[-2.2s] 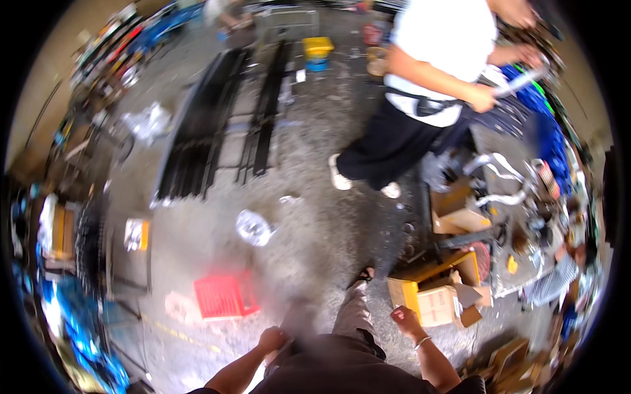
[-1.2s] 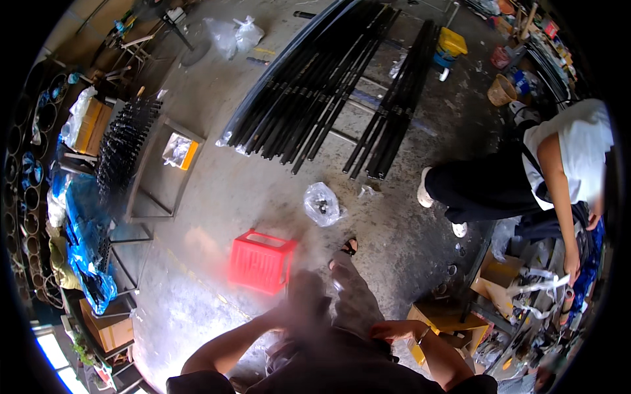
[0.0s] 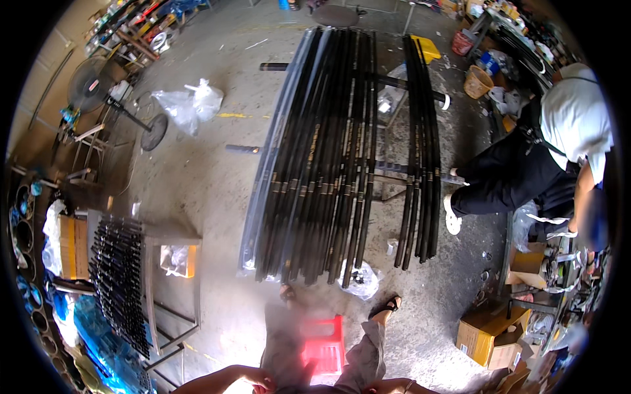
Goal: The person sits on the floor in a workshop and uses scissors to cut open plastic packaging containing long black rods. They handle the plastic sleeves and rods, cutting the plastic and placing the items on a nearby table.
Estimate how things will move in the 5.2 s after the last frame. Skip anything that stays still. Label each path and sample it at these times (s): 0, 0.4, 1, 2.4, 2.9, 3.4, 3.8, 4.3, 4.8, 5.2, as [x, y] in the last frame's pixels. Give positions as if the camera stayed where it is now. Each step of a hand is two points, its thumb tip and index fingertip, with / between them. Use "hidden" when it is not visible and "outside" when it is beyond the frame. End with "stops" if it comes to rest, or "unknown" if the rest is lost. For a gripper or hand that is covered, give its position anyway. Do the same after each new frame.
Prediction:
bunch of long black rods: [361, 163] [361, 163] [361, 163] [360, 191] [363, 186] [365, 194] [379, 203] [396, 205] [385, 203] [379, 205]
left hand: [273, 379]/[276, 378] [262, 256]/[247, 244] [274, 235]/[256, 221] [340, 265]/[344, 257] [359, 254]/[350, 236] [359, 258]/[354, 242] [368, 263]/[366, 246] [390, 253]/[388, 238] [381, 252]/[374, 230] [328, 269]/[326, 253]
right hand: [373, 383]/[371, 386] [375, 375]/[374, 377] [361, 250]/[378, 239] [359, 249]/[362, 232] [357, 243]/[360, 231] [359, 250]/[360, 239] [369, 259]/[373, 244] [389, 240]/[392, 229] [381, 238]/[402, 223] [343, 255]/[358, 237]

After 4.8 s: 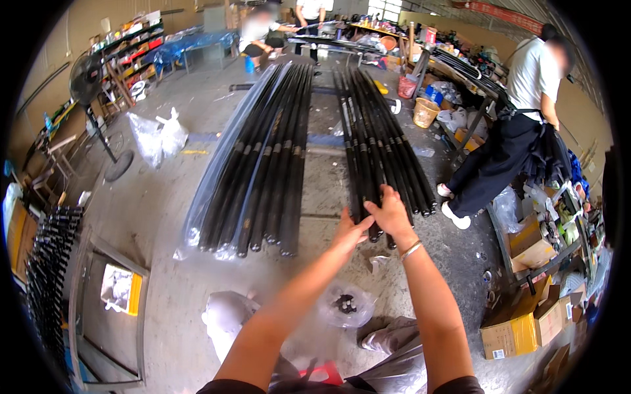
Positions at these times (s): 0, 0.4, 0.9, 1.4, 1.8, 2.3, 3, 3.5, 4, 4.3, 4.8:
bunch of long black rods: [289, 153] [293, 155] [288, 153] [300, 154] [307, 151] [314, 151] [345, 144] [330, 153] stops
left hand: [372, 217]/[355, 205] [306, 257]/[301, 244] [266, 241]/[280, 232] [299, 237]/[301, 229] [320, 225]/[315, 220] [330, 227]/[324, 211] [351, 209]/[350, 197] [336, 217]/[312, 202] [228, 225]/[203, 211] [226, 226]/[204, 210] [235, 216]/[226, 207]
right hand: [367, 205]/[385, 185] [325, 213]/[339, 197] [289, 210]/[290, 213] [306, 217]/[309, 214] [318, 216]/[321, 213] [324, 218]/[327, 215] [349, 200]/[362, 191] [351, 203]/[360, 183] [264, 244]/[265, 246] [256, 225]/[259, 227] [242, 214]/[248, 221]

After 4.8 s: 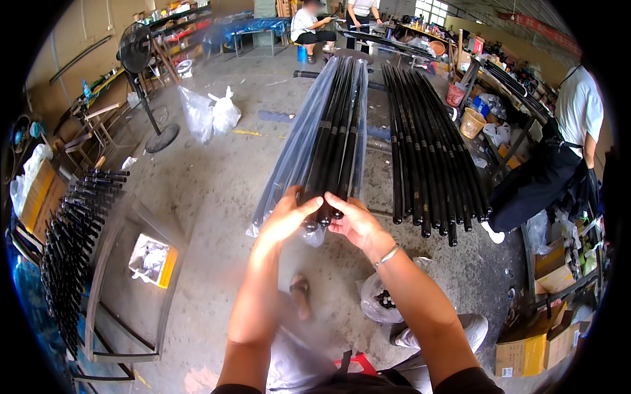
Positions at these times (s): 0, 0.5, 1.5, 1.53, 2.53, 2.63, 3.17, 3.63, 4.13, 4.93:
bunch of long black rods: [336, 133] [347, 133] [360, 136] [360, 136] [417, 140] [420, 141] [427, 149] hidden hidden hidden
left hand: [321, 198]/[302, 189] [342, 194]/[322, 187] [369, 207]/[360, 191] [370, 208]/[360, 191] [424, 191]/[411, 175] [425, 189]/[411, 175] [416, 190]/[398, 172] [390, 186]/[375, 171] [457, 350]/[478, 332] [493, 342]/[498, 339]
right hand: [327, 197]/[326, 204] [348, 192]/[340, 187] [363, 190]/[359, 182] [364, 190]/[360, 182] [426, 180]/[430, 168] [431, 180]/[439, 165] [440, 192]/[445, 177] [439, 202]/[448, 186] [548, 309]/[551, 308] unknown

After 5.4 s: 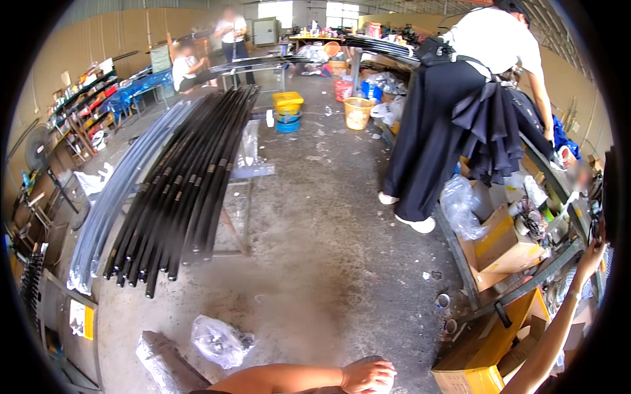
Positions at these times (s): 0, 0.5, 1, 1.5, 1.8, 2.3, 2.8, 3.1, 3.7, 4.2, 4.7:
black-handled scissors: [597, 225] [452, 231] outside outside outside outside [151, 337] [140, 303] [123, 295] [122, 293] [115, 292]
rod in clear plastic sleeve: [132, 192] [132, 192] [132, 192] [132, 192] [132, 192] [132, 192] [130, 200] [129, 215] [121, 223] [118, 224] [113, 226]
left hand: [375, 393]/[384, 389] outside outside outside outside [113, 297]/[123, 293] [119, 268]/[124, 269] [119, 282]/[126, 281] [119, 290]/[120, 292] stops
right hand: [585, 251]/[590, 243] [477, 269]/[463, 262] outside outside outside outside [144, 350]/[157, 342] [130, 316]/[150, 313] [114, 301]/[135, 306] [114, 301]/[133, 303] [110, 300]/[122, 301]

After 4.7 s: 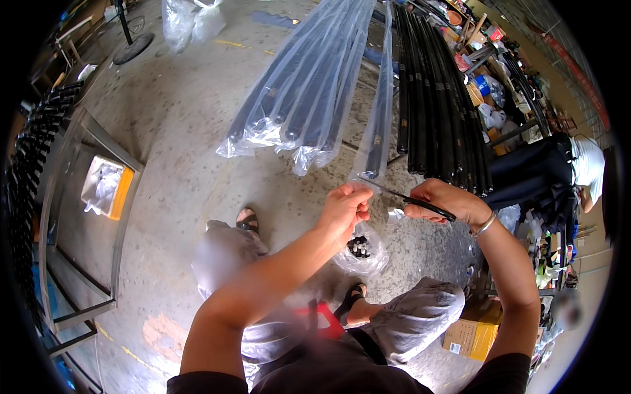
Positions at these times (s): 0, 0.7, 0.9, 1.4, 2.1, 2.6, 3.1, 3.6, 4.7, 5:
black-handled scissors: [409, 200] [395, 196] [392, 193] [401, 210] [399, 216] [371, 197] [371, 195] [366, 194] [382, 221] [386, 216]
left hand: [371, 193]/[368, 192] [373, 200]/[370, 199] [360, 203]/[361, 203] [326, 175]/[327, 160] [328, 173]/[330, 184] [330, 184]/[330, 191] [333, 186]/[331, 193] [337, 196]/[335, 202] [311, 171]/[304, 157] [297, 179]/[301, 181]
right hand: [404, 212]/[429, 216] [388, 207]/[414, 212] [383, 204]/[410, 211] [399, 222]/[415, 230] [394, 228]/[401, 231] [366, 210]/[369, 210] [371, 215]/[373, 207] [362, 212]/[374, 207] [380, 234]/[388, 239] [383, 230]/[391, 232]

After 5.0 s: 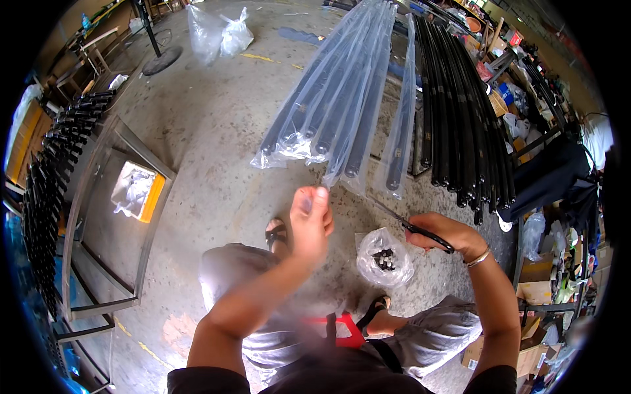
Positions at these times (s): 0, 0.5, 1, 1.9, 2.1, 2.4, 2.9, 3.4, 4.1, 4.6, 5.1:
black-handled scissors: [410, 227] [418, 197] [402, 182] [374, 191] [388, 199] [405, 189] [392, 188] [376, 232] [382, 235] [359, 222] [387, 243]
rod in clear plastic sleeve: [358, 97] [352, 96] [344, 98] [348, 98] stops
rod in clear plastic sleeve: [345, 86] [345, 86] [345, 86] [345, 86] [345, 86] [345, 86] [344, 85] [340, 93] [340, 95] stops
left hand: [326, 190]/[330, 192] [339, 184]/[335, 194] [344, 195]/[336, 202] [345, 202]/[341, 206] [318, 192]/[317, 193] [320, 176]/[321, 174] [328, 152]/[320, 154] [317, 181]/[300, 181] [320, 183]/[306, 180] [315, 193]/[312, 190] [311, 194]/[311, 200]
right hand: [406, 240]/[415, 243] [412, 212]/[440, 216] [379, 205]/[433, 192] [363, 206]/[402, 209] [378, 213]/[414, 216] [396, 208]/[423, 215] [387, 203]/[405, 218] [371, 246]/[389, 248] [378, 248]/[387, 249] [351, 235]/[371, 240] [380, 259]/[383, 253]

